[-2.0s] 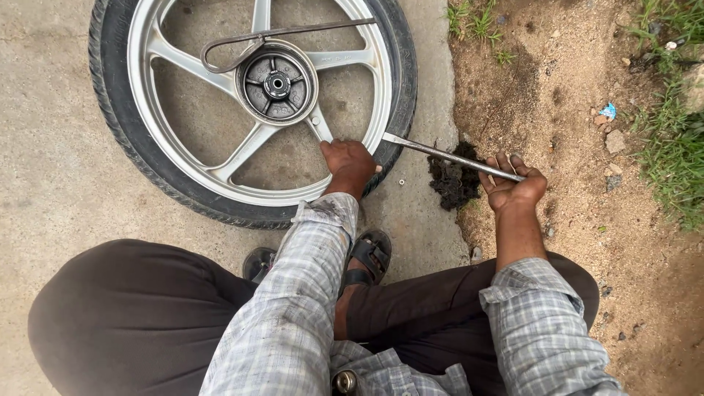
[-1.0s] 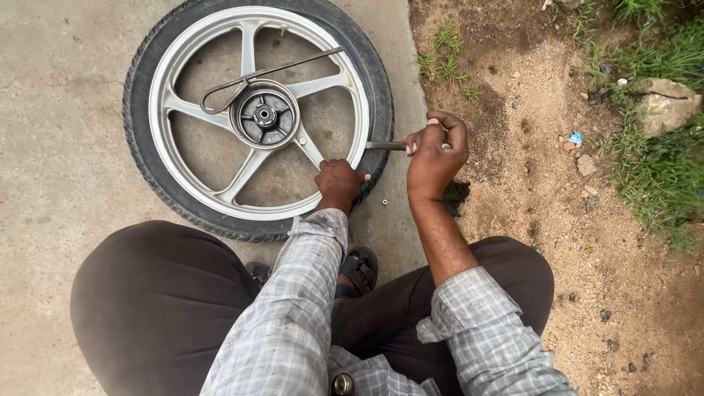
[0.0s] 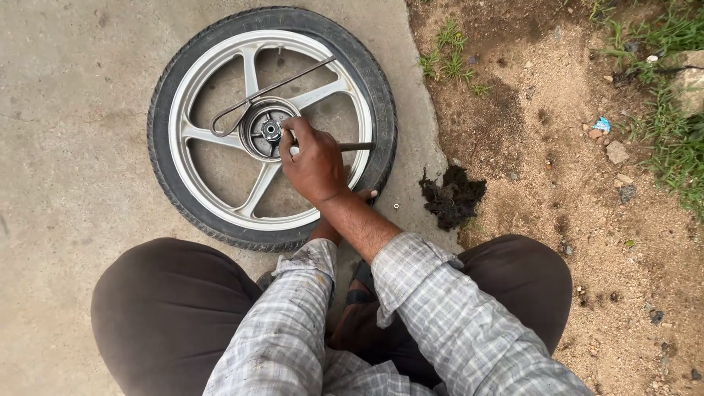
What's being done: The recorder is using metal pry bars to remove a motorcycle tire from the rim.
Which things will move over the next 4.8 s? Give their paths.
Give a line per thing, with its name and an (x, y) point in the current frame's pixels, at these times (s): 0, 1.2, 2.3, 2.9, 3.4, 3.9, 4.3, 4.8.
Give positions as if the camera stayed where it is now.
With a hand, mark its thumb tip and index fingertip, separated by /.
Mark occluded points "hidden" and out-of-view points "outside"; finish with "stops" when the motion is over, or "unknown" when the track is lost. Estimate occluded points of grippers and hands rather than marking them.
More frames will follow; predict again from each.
motorcycle wheel with tire: (272, 130) (280, 136) (274, 138) (275, 138) (274, 131) (280, 137) (272, 155) (249, 199)
straight metal pry bar: (339, 147) (445, 161) (451, 173) (439, 149) (326, 171) (357, 204) (389, 236) (372, 258)
left hand: (374, 194)/(348, 178) (380, 210)/(348, 197) (378, 203)/(344, 193) (378, 199)/(347, 188) (376, 208)/(354, 196) (375, 210)/(353, 200) (349, 237)/(323, 216) (352, 263)/(338, 245)
right hand: (280, 139)/(284, 128) (513, 129)/(499, 149) (532, 179)/(514, 179) (521, 128)/(492, 139) (270, 186)/(279, 196) (359, 193)/(361, 206) (395, 219)/(389, 231) (380, 239)/(370, 246)

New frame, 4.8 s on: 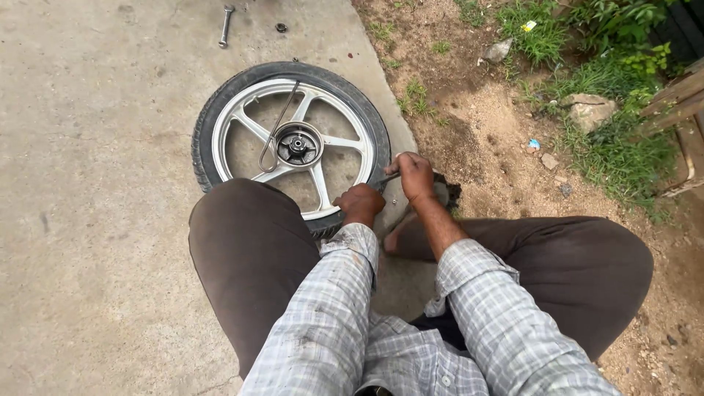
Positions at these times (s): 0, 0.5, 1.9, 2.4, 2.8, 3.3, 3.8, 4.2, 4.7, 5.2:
motorcycle wheel with tire: (295, 147) (311, 132) (290, 140) (292, 136) (303, 127) (310, 131) (304, 134) (297, 134) (297, 132) (310, 128)
straight metal pry bar: (395, 175) (433, 155) (436, 150) (433, 134) (348, 144) (387, 138) (438, 135) (434, 174) (369, 118) (360, 159)
left hand: (374, 199)/(360, 193) (369, 194)/(347, 179) (383, 175)/(360, 173) (386, 172)/(362, 170) (387, 179)/(361, 161) (368, 218)/(342, 193) (386, 183)/(361, 185) (383, 184)/(354, 181) (378, 183)/(352, 176) (378, 197)/(357, 172)
right hand: (401, 156)/(393, 166) (460, 130)/(456, 143) (494, 137)/(481, 146) (485, 120)/(469, 128) (302, 147)/(310, 159) (377, 143)/(379, 153) (484, 114)/(476, 125) (491, 167)/(481, 170) (348, 104)/(349, 123) (320, 182)/(333, 189)

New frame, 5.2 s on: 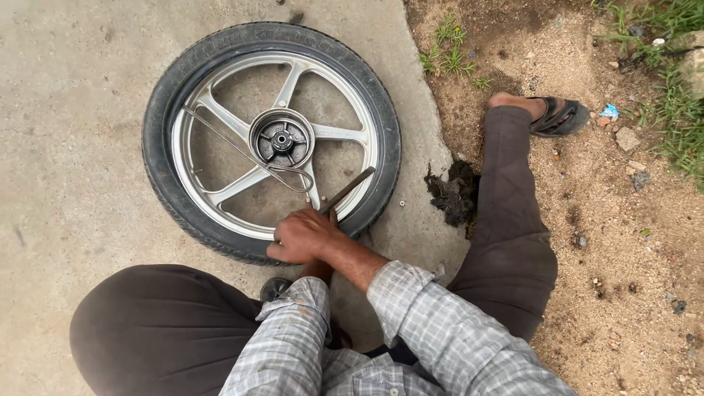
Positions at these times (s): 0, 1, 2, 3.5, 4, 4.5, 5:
motorcycle wheel with tire: (276, 142) (267, 141) (281, 144) (262, 145) (262, 147) (219, 152) (267, 148)
straight metal pry bar: (330, 205) (444, 191) (318, 191) (442, 199) (430, 194) (260, 216) (333, 215)
left hand: (361, 228)/(337, 196) (372, 205)/(339, 200) (336, 225)/(323, 201) (369, 210)/(343, 203) (371, 210)/(343, 201) (348, 230)/(312, 203) (339, 231)/(328, 208)
right hand: (275, 247)/(294, 249) (524, 184)/(501, 195) (248, 215)/(265, 214) (523, 197)/(506, 208) (499, 183)/(476, 197) (185, 243)/(206, 240) (309, 210)/(320, 223)

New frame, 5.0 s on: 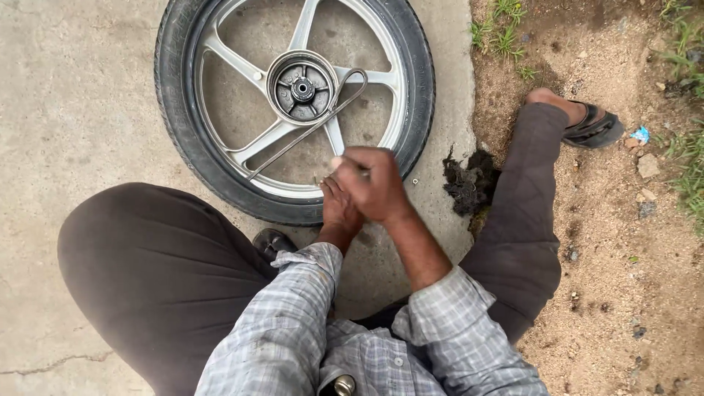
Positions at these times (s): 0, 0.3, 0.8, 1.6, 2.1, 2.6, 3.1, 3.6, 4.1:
motorcycle wheel with tire: (298, 89) (291, 83) (294, 92) (288, 88) (288, 88) (286, 81) (275, 111) (267, 139) (273, 126)
straight metal pry bar: (360, 174) (462, 166) (429, 207) (398, 253) stops
metal pry bar with loop handle: (312, 129) (312, 129) (312, 129) (309, 118) (403, 90) (447, 187) (431, 221) stops
left hand: (351, 193)/(344, 168) (350, 188)/(343, 167) (353, 189)/(344, 169) (301, 149)/(284, 137) (374, 135)/(365, 139) (343, 197)/(336, 178) (348, 206)/(337, 188) (359, 194)/(344, 180) (344, 183)/(330, 168)
right hand: (341, 163)/(348, 180) (485, 126)/(469, 149) (450, 141)/(446, 161) (370, 192)/(397, 165) (378, 183)/(387, 168) (438, 187)/(435, 184) (400, 226)/(404, 214) (367, 266)/(368, 250) (347, 258)/(349, 246)

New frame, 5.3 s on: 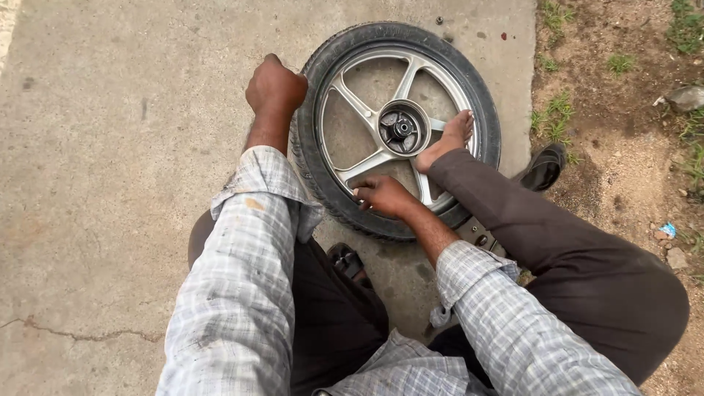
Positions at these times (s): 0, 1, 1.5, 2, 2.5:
motorcycle wheel with tire: (398, 130) (401, 104) (402, 104) (404, 110) (392, 110)
left hand: (302, 79)/(280, 69) (317, 79)/(273, 59) (316, 78)/(276, 52) (320, 80)/(277, 54) (311, 90)/(277, 68)
right hand: (357, 193)/(354, 189) (317, 74)/(315, 83) (315, 83)/(314, 85) (327, 80)/(331, 95) (351, 92)/(355, 108)

